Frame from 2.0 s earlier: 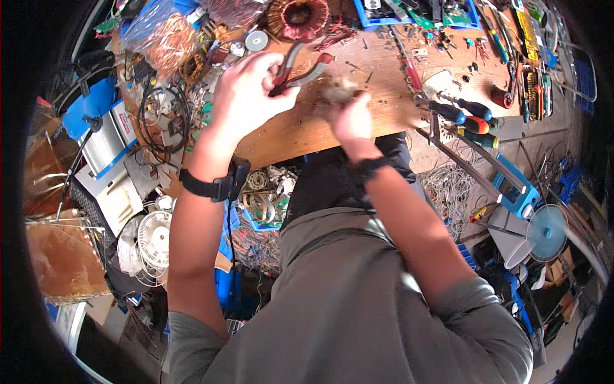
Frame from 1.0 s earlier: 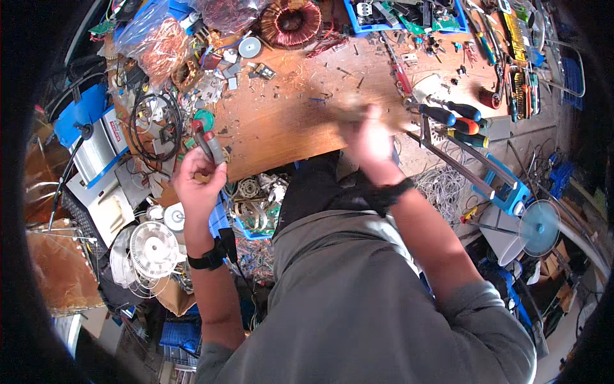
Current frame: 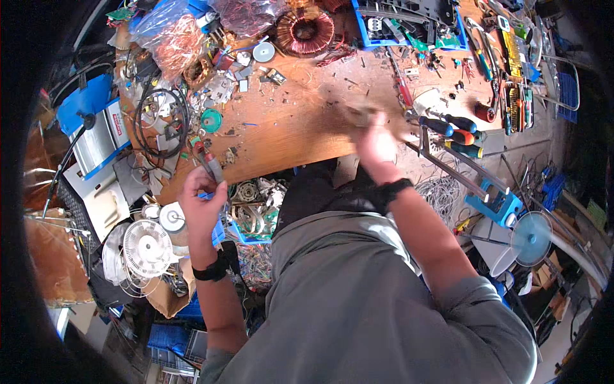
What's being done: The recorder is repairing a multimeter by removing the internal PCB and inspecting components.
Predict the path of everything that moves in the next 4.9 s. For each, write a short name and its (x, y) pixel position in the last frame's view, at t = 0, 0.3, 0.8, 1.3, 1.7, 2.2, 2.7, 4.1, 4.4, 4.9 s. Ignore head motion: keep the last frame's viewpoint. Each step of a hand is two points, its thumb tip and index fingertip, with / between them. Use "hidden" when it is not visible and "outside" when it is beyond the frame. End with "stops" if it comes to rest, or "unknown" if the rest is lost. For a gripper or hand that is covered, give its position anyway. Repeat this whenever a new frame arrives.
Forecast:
red and grey long-nose pliers: (210, 167) (219, 164) (224, 172) (282, 147) (314, 146) (361, 122) hidden (362, 122) stops
dirty beige work glove: (355, 114) (371, 113) (370, 92) (388, 102) (399, 90) (386, 130) (386, 143) (380, 144) (367, 137) (380, 132)
left hand: (219, 184)/(208, 166) (230, 179)/(219, 167) (234, 187)/(223, 174) (286, 160)/(277, 150) (317, 160)/(309, 145) (356, 129)/(354, 121) (366, 125)/(378, 110) (276, 114)/(267, 103) (291, 115)/(283, 102) (320, 94)/(316, 80)
right hand: (354, 131)/(374, 117) (361, 125)/(381, 119) (373, 98)/(388, 88) (389, 103)/(386, 85) (401, 77)/(387, 67) (382, 133)/(378, 123) (387, 149)/(381, 139) (382, 150)/(379, 144) (366, 149)/(372, 139) (378, 144)/(384, 135)

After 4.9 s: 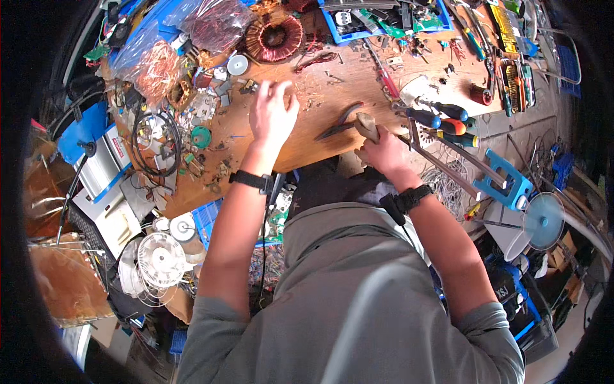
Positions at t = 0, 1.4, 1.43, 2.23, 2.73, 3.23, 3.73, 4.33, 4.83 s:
dirty beige work glove: (367, 129) (369, 136) (369, 136) (371, 145) (351, 159) (371, 151) (400, 213) (513, 115) (484, 62)
left hand: (298, 98)/(293, 85) (326, 93)/(325, 91) (335, 92)/(334, 93) (357, 83)/(353, 76) (278, 126)/(275, 125) (301, 114)/(296, 107) (349, 119)/(352, 113) (345, 15)/(340, 3) (333, 4)/outside
right hand: (366, 141)/(373, 131) (369, 148)/(371, 142) (369, 148)/(371, 142) (373, 151)/(372, 141) (353, 168)/(350, 160) (374, 157)/(372, 146) (397, 230)/(398, 213) (505, 122)/(500, 108) (478, 66)/(474, 60)

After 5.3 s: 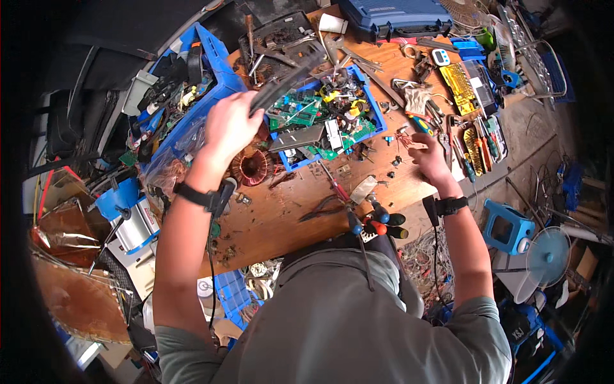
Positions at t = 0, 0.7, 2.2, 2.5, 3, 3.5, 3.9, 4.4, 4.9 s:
dark grey casing panel: (286, 82) (223, 165) (275, 166) (282, 168) (292, 178) (266, 183) (238, 199) stops
green board with perforated white grid: (297, 138) (288, 140) (302, 159) (303, 170) (303, 181) (280, 189) (251, 203) (252, 202) (256, 200)
green circuit board with metal frame: (293, 110) (293, 110) (293, 110) (293, 110) (293, 110) (293, 110) (288, 104) (333, 80) (353, 100)
left hand: (258, 111)/(256, 95) (223, 205)/(224, 197) (279, 202)/(282, 192) (283, 207)/(287, 194) (280, 207)/(283, 194) (267, 218)/(268, 206) (247, 233)/(241, 218) (249, 229)/(245, 217) (251, 228)/(247, 216)
right hand: (410, 149)/(413, 139) (322, 136)/(319, 134) (327, 175)/(327, 178) (328, 191)/(334, 194) (328, 207)/(333, 201) (312, 173)/(323, 160) (312, 120)/(314, 112) (369, 92)/(364, 82) (364, 132)/(360, 110)

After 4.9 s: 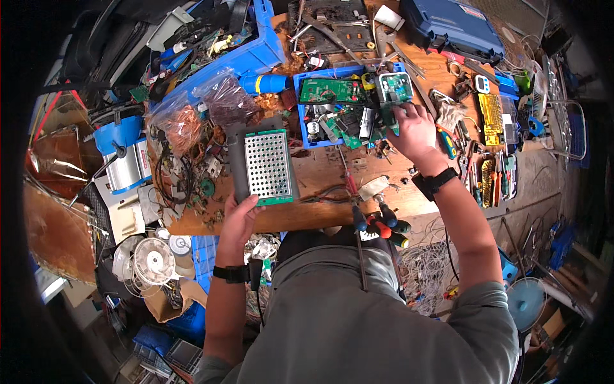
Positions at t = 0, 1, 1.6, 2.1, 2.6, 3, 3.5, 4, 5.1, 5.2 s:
dark grey casing panel: (253, 161) (248, 160) (272, 110) (272, 101) (321, 97) (325, 103) stops
green board with perforated white grid: (269, 167) (263, 165) (295, 119) (296, 110) (347, 107) (353, 106) stops
digital multimeter with open back: hidden (322, 96) (412, 128) (421, 186) (421, 197) (403, 189) (344, 192) (336, 187) (224, 217) (219, 216)
left hand: (252, 196)/(250, 182) (254, 190)/(252, 178) (272, 140)/(272, 131) (271, 130)/(268, 121) (313, 122)/(309, 118) (307, 147)/(300, 130) (341, 180)/(354, 169) (316, 178)/(358, 146) (193, 221)/(229, 179) (193, 221)/(223, 181)
right hand: (393, 131)/(396, 108) (336, 85)/(333, 91) (432, 132)/(427, 137) (438, 193)/(431, 192) (436, 203)/(434, 208) (421, 199)/(415, 202) (415, 220)/(415, 201) (427, 174)/(425, 173) (438, 256)/(437, 250) (384, 345)/(390, 328)

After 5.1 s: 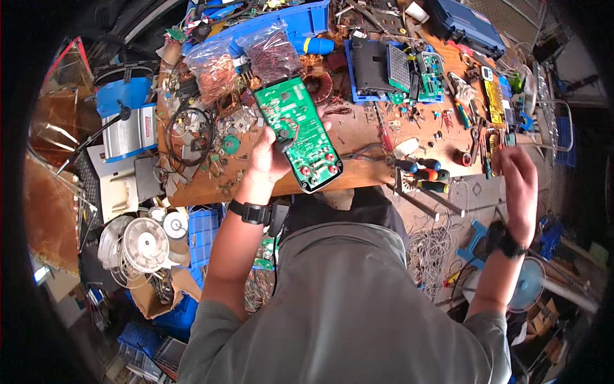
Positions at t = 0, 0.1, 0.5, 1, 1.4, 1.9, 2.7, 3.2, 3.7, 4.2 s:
digital multimeter with open back: (298, 134) (283, 139) (283, 153) (300, 170) (306, 198) (296, 192) (295, 173) (295, 171) (299, 175) (301, 173)
left hand: (265, 128)/(305, 100) (255, 138)/(288, 107) (257, 151)/(289, 130) (286, 185)/(294, 151) (288, 214)/(306, 174) (273, 204)/(298, 163) (285, 177)/(274, 156) (280, 174)/(279, 165) (284, 175)/(284, 166) (284, 175)/(287, 163)
right hand: (502, 160)/(497, 160) (494, 232)/(488, 221) (341, 187)/(346, 182) (326, 205)/(330, 171) (318, 224)/(333, 198) (307, 226)/(325, 196) (326, 207)/(310, 182) (326, 197)/(322, 173) (324, 203)/(322, 181) (326, 201)/(325, 179)

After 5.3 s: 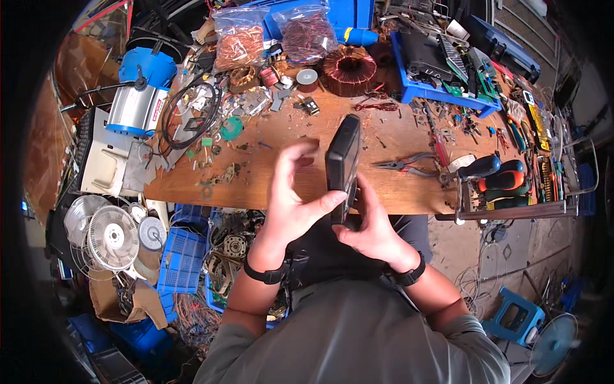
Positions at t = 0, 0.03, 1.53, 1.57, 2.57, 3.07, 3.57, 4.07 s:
digital multimeter with open back: (343, 170) (343, 170) (325, 169) (325, 169) (320, 175) (338, 169) (338, 186) (333, 184)
left hand: (340, 193)/(316, 147) (343, 194)/(314, 141) (304, 162)/(304, 140) (304, 163)/(304, 140) (333, 193)/(304, 146) (343, 193)/(322, 138) (327, 202)/(332, 155) (316, 208)/(307, 160)
right hand: (334, 228)/(353, 172) (336, 230)/(351, 173) (368, 201)/(351, 193) (367, 201)/(351, 193) (343, 221)/(350, 201) (392, 229)/(399, 213) (410, 179)/(413, 168) (403, 179)/(407, 174)

